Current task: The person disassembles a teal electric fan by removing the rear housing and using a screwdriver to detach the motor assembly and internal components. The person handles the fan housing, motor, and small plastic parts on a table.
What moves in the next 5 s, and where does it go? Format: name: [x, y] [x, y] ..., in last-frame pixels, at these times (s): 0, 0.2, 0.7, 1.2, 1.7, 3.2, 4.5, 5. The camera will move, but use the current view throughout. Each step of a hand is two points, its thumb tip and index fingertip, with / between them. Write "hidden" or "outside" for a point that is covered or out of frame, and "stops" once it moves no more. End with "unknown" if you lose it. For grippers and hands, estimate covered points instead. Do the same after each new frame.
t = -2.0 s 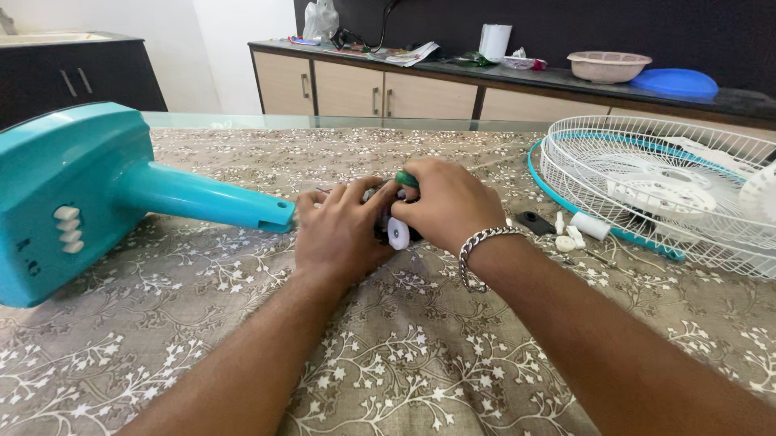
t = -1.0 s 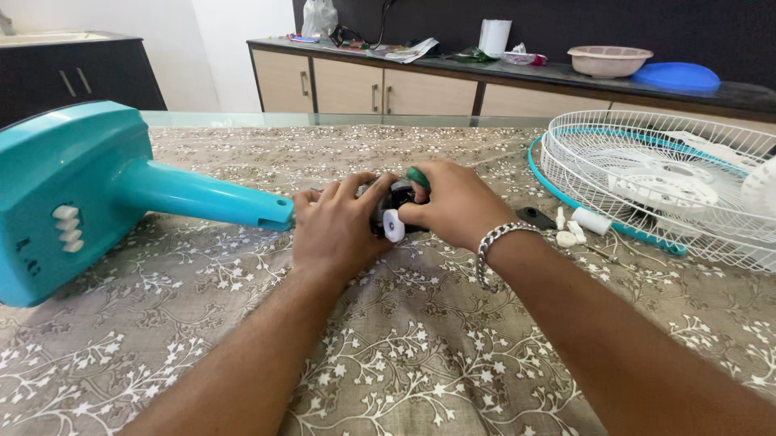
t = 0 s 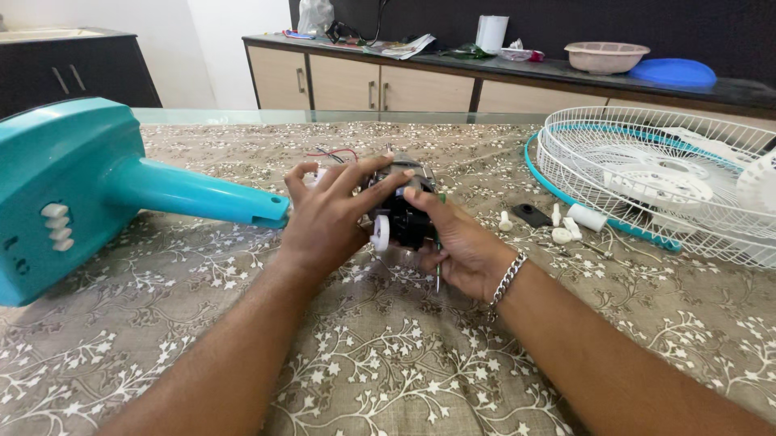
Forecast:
fan motor assembly with white bracket: [403, 206] [407, 198] [445, 156] [416, 200] [411, 209] [416, 204] [413, 207] [423, 210]
green-handled screwdriver: [440, 230] [443, 220] [483, 190] [450, 224] [456, 225] [525, 185] [456, 202] [482, 257]
left hand: [378, 230]/[405, 177] [376, 232]/[408, 178] [369, 213]/[354, 187] [378, 272]/[374, 260] [378, 237]/[370, 241] [389, 185]/[376, 173] [354, 200]/[337, 192] [349, 203]/[333, 172]
right hand: [413, 188]/[399, 203] [410, 202]/[408, 197] [432, 195]/[476, 139] [419, 200]/[412, 203] [418, 199]/[421, 210] [516, 198]/[530, 213] [417, 192]/[439, 186] [444, 196]/[443, 193]

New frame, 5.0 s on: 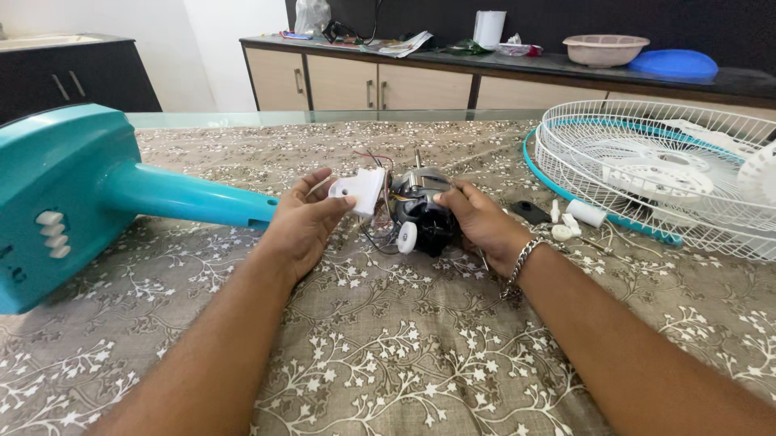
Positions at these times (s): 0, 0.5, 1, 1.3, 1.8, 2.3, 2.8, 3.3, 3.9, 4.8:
fan motor assembly with white bracket: [421, 208] [433, 209] [422, 210] [418, 207] [416, 205] [418, 202] [424, 202] [428, 202] [431, 206] [405, 198]
green-handled screwdriver: [481, 254] [479, 227] [477, 198] [460, 202] [460, 203] [454, 202] hidden hidden [478, 202] [471, 203]
left hand: [346, 202]/[330, 171] [355, 200]/[336, 166] [349, 195]/[332, 176] [396, 214]/[364, 178] [420, 248]/[392, 177] [354, 202]/[320, 179] [359, 184]/[372, 196] [402, 214]/[379, 185] [409, 238]/[384, 181] [385, 189]/[357, 167]
right hand: [442, 193]/[441, 191] [453, 186]/[444, 197] [440, 186]/[458, 182] [432, 194]/[444, 182] [438, 192]/[445, 181] [408, 231]/[448, 165] [436, 200]/[442, 174] [433, 205]/[447, 199] [448, 200]/[463, 193] [449, 200]/[446, 195]

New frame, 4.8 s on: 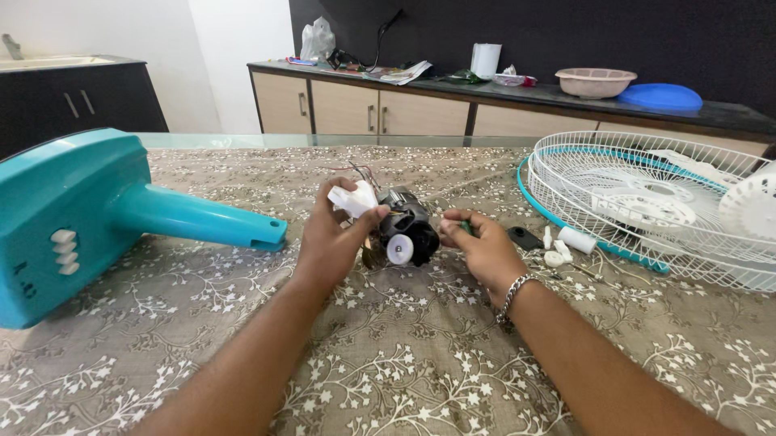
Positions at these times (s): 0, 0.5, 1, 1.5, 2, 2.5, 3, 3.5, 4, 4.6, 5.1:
fan motor assembly with white bracket: [401, 224] [352, 182] [337, 169] [325, 190] [325, 190] [325, 190] [325, 190] [325, 190] [325, 190] [325, 190] hidden
green-handled screwdriver: [466, 226] [475, 223] [509, 235] [465, 227] [438, 245] [380, 235] hidden hidden hidden [599, 159] [478, 139]
teal fan base with stand: [89, 218] [89, 218] [89, 218] [89, 218] [86, 213] [115, 203] [368, 229] [434, 244] [418, 256] [438, 215] [405, 223]
left hand: [382, 213]/[356, 191] [339, 169]/[311, 157] [327, 204]/[304, 183] [288, 173]/[252, 166] [106, 194]/[35, 146] [89, 175]/[39, 140] [326, 179]/[315, 162] [367, 200]/[340, 132] [351, 199]/[355, 190] [388, 183]/[364, 177] [346, 186]/[327, 176]
right hand: [444, 224]/[441, 218] [440, 223]/[460, 244] [498, 245]/[506, 245] [445, 229]/[465, 240] [417, 252]/[434, 250] [330, 245]/[355, 233] [407, 185]/[403, 188] [461, 205]/[445, 212] [481, 259]/[485, 251] [573, 155]/[561, 161] [466, 140]/[468, 136]

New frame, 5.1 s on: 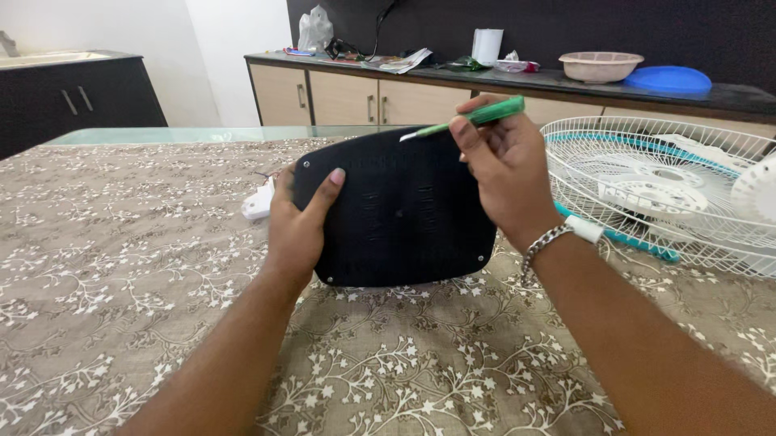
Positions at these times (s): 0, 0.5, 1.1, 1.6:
green-handled screwdriver: [470, 119] [435, 131] [534, 135] [531, 145]
left hand: [336, 173]/[318, 165] [333, 171]/[306, 155] [343, 163]/[309, 108] [474, 158]/[477, 115]
right hand: [458, 120]/[460, 117] [421, 137]/[429, 123] [512, 134]/[530, 124] [503, 144]/[522, 130]

